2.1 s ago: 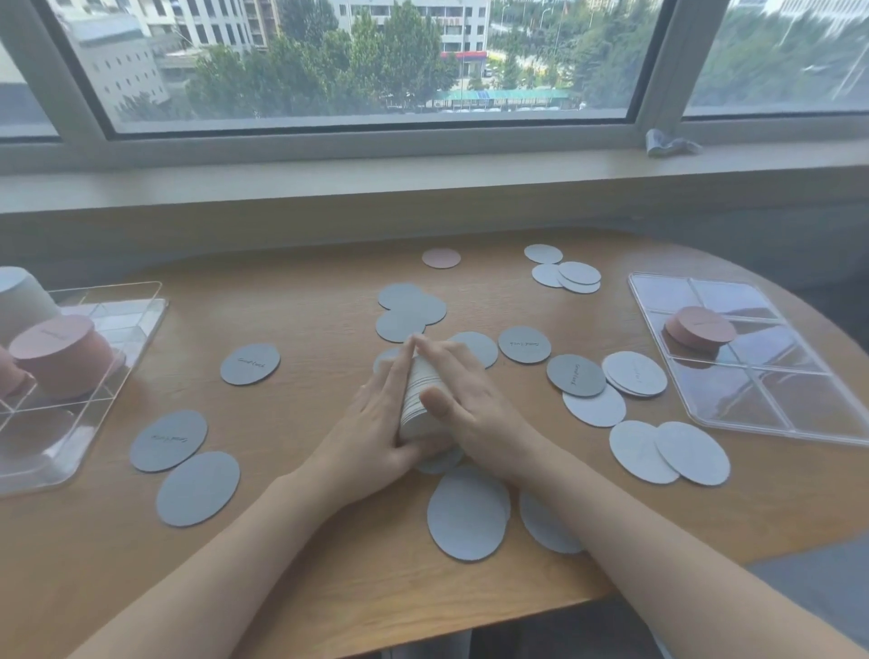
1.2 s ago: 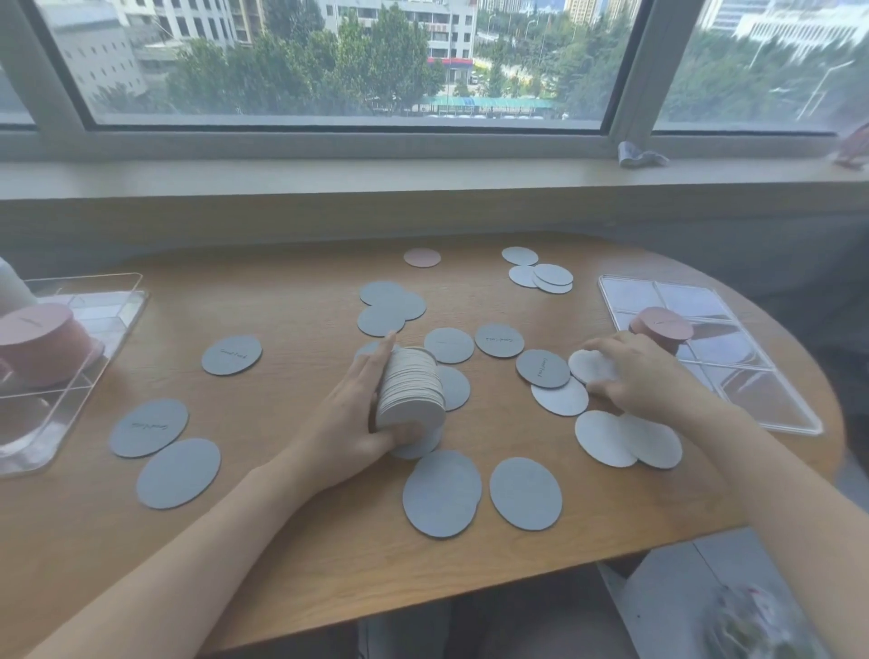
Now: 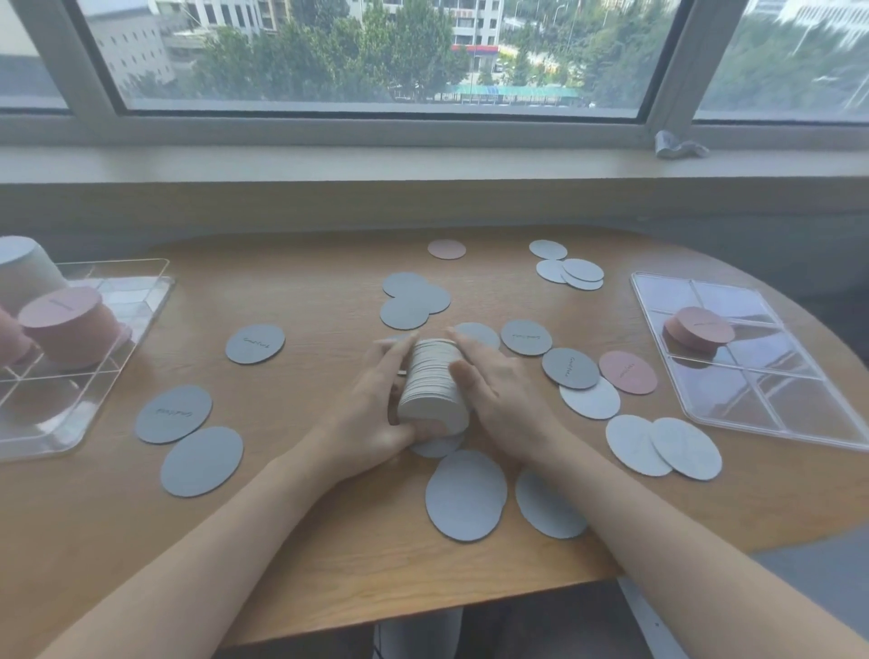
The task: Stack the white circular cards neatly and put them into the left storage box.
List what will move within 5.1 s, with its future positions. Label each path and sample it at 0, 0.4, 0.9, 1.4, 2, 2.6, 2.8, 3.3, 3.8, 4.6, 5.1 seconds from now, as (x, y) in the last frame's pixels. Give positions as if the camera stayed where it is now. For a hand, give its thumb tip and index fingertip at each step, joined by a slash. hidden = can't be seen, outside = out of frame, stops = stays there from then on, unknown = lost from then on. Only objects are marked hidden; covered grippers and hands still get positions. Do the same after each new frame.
stack of white circular cards: (434, 387) (436, 386) (437, 387) (435, 388) (437, 389) (435, 388) (437, 384) (435, 389) (431, 382) (420, 381) (422, 371)
white circular card: (591, 398) (585, 388) (578, 377) (481, 351) hidden hidden hidden hidden hidden hidden hidden
pair of white circular cards: (664, 447) (664, 447) (664, 447) (664, 447) (664, 447) (664, 447) (664, 447) (651, 431) (474, 352) hidden hidden
left hand: (445, 429)/(419, 330) (446, 427)/(424, 333) (443, 429)/(429, 340) (442, 427)/(428, 342) (450, 429)/(418, 327) (451, 434)/(426, 344) (442, 431)/(425, 342) (441, 434)/(425, 343) (437, 428)/(417, 340) (450, 417)/(398, 320) (442, 413)/(409, 328)
right hand: (454, 352)/(443, 333) (511, 370)/(534, 347) (595, 382)/(608, 401) (503, 329)/(495, 340) (453, 339)/(434, 342) (463, 362)/(469, 339) (558, 421)/(590, 390) (637, 438)/(646, 438) (496, 329)/(474, 316) (423, 344)/(422, 314) (507, 288)/(520, 279)

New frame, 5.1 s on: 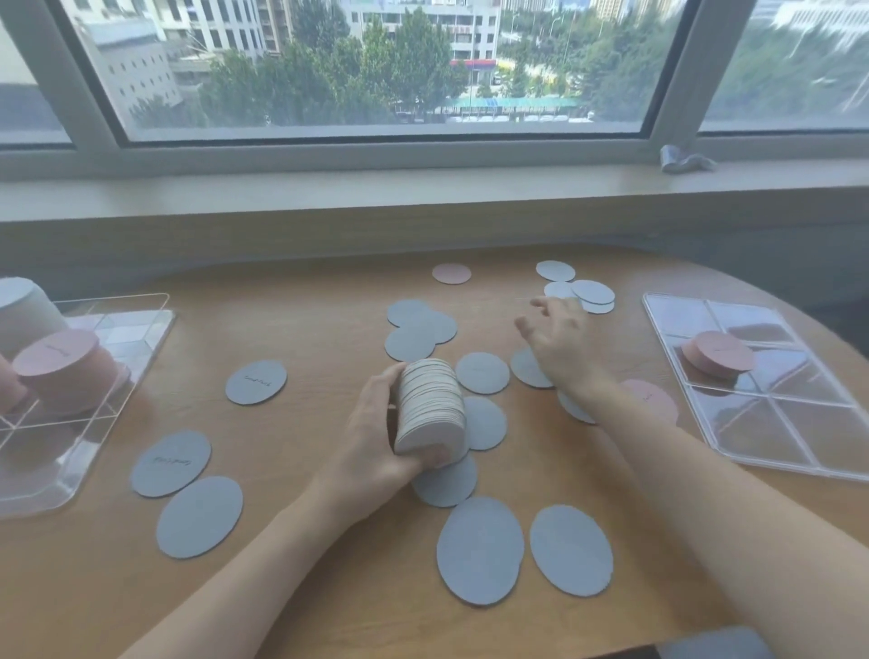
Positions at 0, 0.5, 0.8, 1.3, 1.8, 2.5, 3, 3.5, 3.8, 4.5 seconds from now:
three white circular cards: (582, 295) (559, 285) (568, 287) (478, 327) hidden hidden hidden hidden hidden hidden
white circular card: (555, 270) (555, 270) (555, 270) (555, 270) (555, 270) (552, 266) (531, 281) (440, 358) hidden hidden
left hand: (453, 458)/(416, 365) (443, 442)/(405, 354) (445, 444)/(409, 354) (445, 453)/(411, 358) (452, 449)/(409, 344) (444, 455)/(402, 344) (443, 455)/(408, 346) (451, 455)/(397, 346) (457, 451)/(394, 342) (428, 462)/(398, 355)
right hand: (517, 317)/(530, 306) (534, 291)/(556, 289) (589, 288)/(582, 289) (498, 330)/(475, 304) (422, 369)/(407, 333) (537, 272)/(558, 260) (534, 274)/(546, 286) (459, 340)/(437, 347) (421, 364)/(411, 345) (441, 429)/(432, 357)

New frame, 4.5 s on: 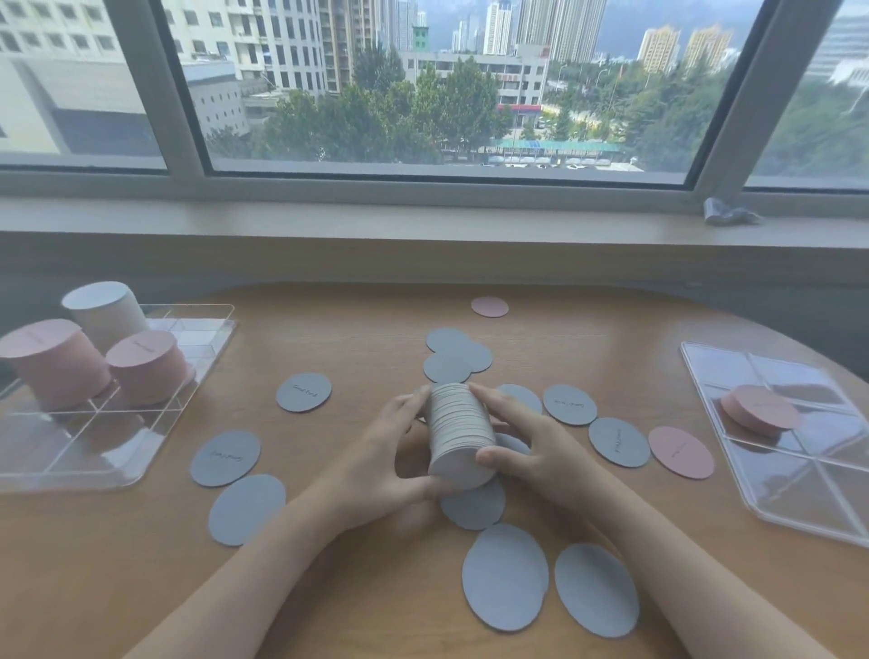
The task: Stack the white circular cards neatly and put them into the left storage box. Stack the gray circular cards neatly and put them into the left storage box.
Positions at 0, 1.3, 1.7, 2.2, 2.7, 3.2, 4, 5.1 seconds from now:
stack of white circular cards: (460, 435) (176, 293) (182, 313) stops
gray circular card: (303, 391) (303, 391) (303, 391) (303, 391) (306, 401) (348, 415) hidden hidden
gray circular card: (225, 458) (225, 458) (225, 458) (225, 458) (226, 456) (334, 415) hidden hidden
gray circular card: (246, 508) (246, 508) (246, 508) (246, 508) (246, 508) (246, 508) (263, 513) (433, 405)
stack of gray circular cards: hidden hidden hidden hidden hidden hidden (401, 412) (476, 379)
left hand: (458, 484)/(437, 381) (141, 274)/(163, 268) (148, 282)/(149, 308) (200, 330)/(185, 294) (226, 469)/(241, 425) (322, 411)/(316, 399) (275, 506)/(275, 474) (428, 398)/(428, 376)
right hand: (473, 454)/(469, 385) (180, 263)/(187, 294) (187, 274)/(198, 306) (276, 382)/(271, 355) (309, 404)/(316, 404) (359, 399)/(349, 405) (423, 407)/(414, 395) (493, 378)/(483, 362)

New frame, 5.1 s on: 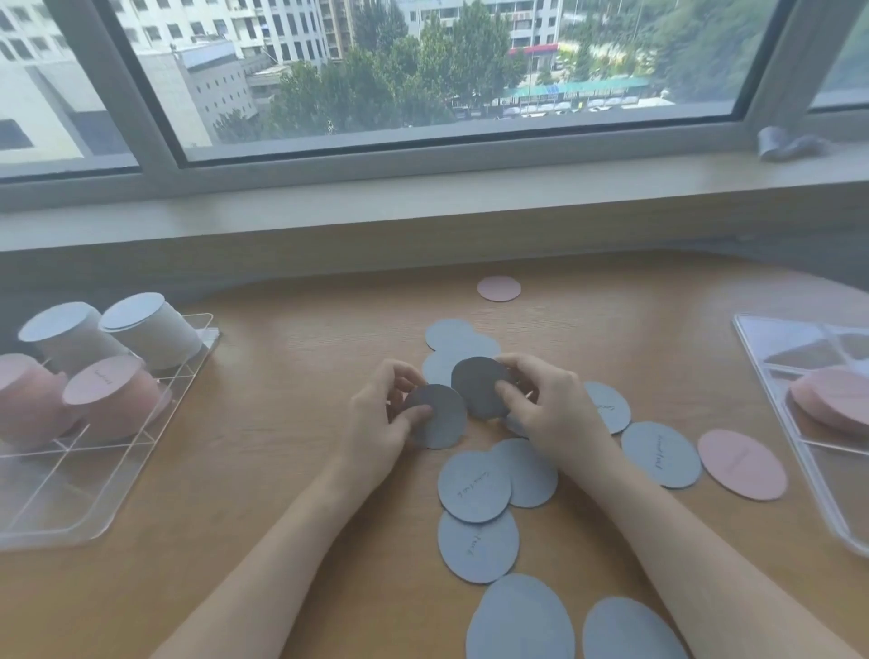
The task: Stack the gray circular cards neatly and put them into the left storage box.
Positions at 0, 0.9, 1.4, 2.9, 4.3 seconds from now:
stack of gray circular cards: (481, 386) (524, 368) (509, 374) (377, 423) (421, 443)
three gray circular cards: (458, 348) (461, 357) (459, 374) hidden hidden
bunch of gray circular cards: (489, 500) (489, 500) (489, 500) (473, 484) hidden
left hand: (426, 411)/(422, 388) (468, 370)/(468, 310) (464, 384)/(467, 365) (364, 436)/(367, 407) (408, 451)/(410, 427)
right hand: (502, 383)/(488, 365) (534, 367)/(526, 344) (519, 375)/(511, 343) (454, 520)/(437, 467) (420, 446)/(424, 376)

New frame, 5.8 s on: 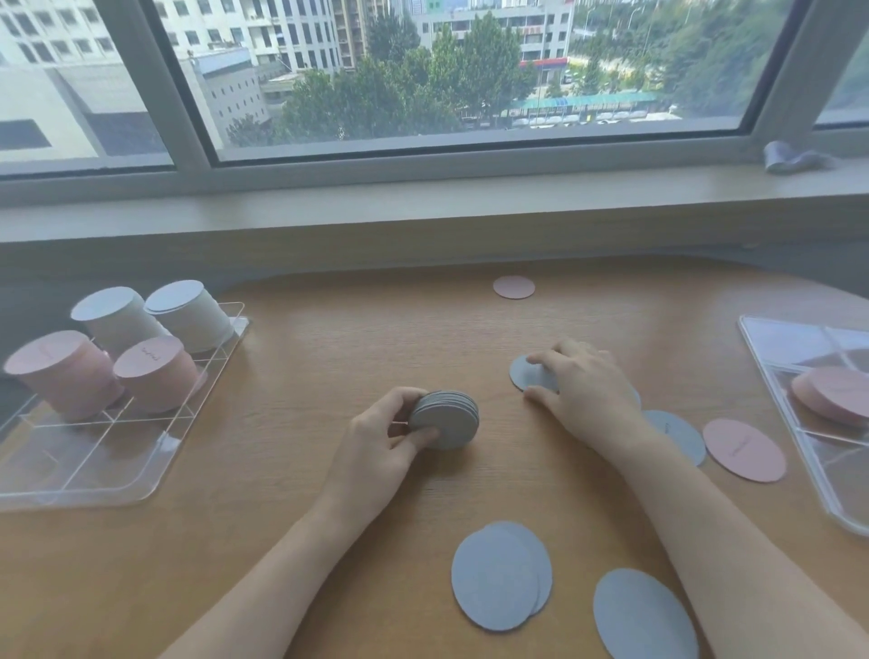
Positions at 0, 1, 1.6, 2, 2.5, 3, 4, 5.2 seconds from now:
stack of gray circular cards: (445, 420) (447, 420) (447, 423) (444, 422) (465, 426) (471, 427) (467, 429) (474, 436)
pair of gray circular cards: (501, 575) (500, 572) (491, 522) (481, 433) hidden hidden hidden hidden
gray circular card: (675, 436) (675, 436) (675, 436) (675, 436) (675, 436) (675, 436) (664, 445) (556, 411)
gray circular card: (634, 395) (634, 395) (634, 395) (634, 395) (634, 395) (634, 395) (634, 395) (549, 422)
left hand: (434, 432)/(435, 407) (436, 433)/(434, 401) (438, 435)/(433, 402) (448, 449)/(444, 410) (451, 445)/(458, 395) (463, 443)/(456, 382) (450, 441)/(454, 411) (456, 446)/(464, 418)
right hand: (527, 381)/(530, 353) (509, 614)/(476, 533) (515, 527)/(508, 527) (505, 415)/(494, 406) (491, 430)/(488, 380) (473, 439)/(488, 386) (634, 464)/(642, 401) (545, 389)/(551, 391)

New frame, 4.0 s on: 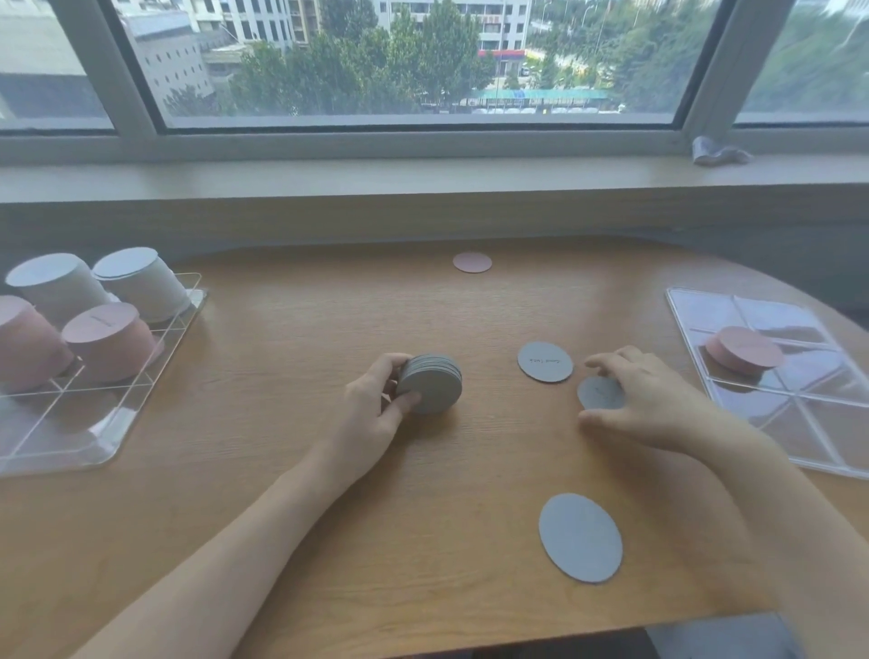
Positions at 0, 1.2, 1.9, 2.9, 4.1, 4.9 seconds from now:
stack of gray circular cards: (430, 383) (436, 389) (441, 391) (434, 386) (414, 378) (424, 396)
gray circular card: (602, 394) (510, 364) hidden hidden hidden hidden
gray circular card: (545, 361) (504, 370) hidden hidden hidden hidden
gray circular card: (580, 537) (580, 537) (580, 537) (448, 360) hidden hidden
left hand: (415, 395)/(418, 367) (420, 399)/(428, 373) (428, 403)/(431, 382) (416, 394)/(423, 359) (437, 413)/(411, 336) (454, 444)/(415, 331)
right hand: (577, 411)/(584, 358) (500, 346)/(506, 348) (480, 441)/(478, 385) (448, 358)/(435, 351) (439, 352)/(424, 361) (403, 403)/(396, 376)

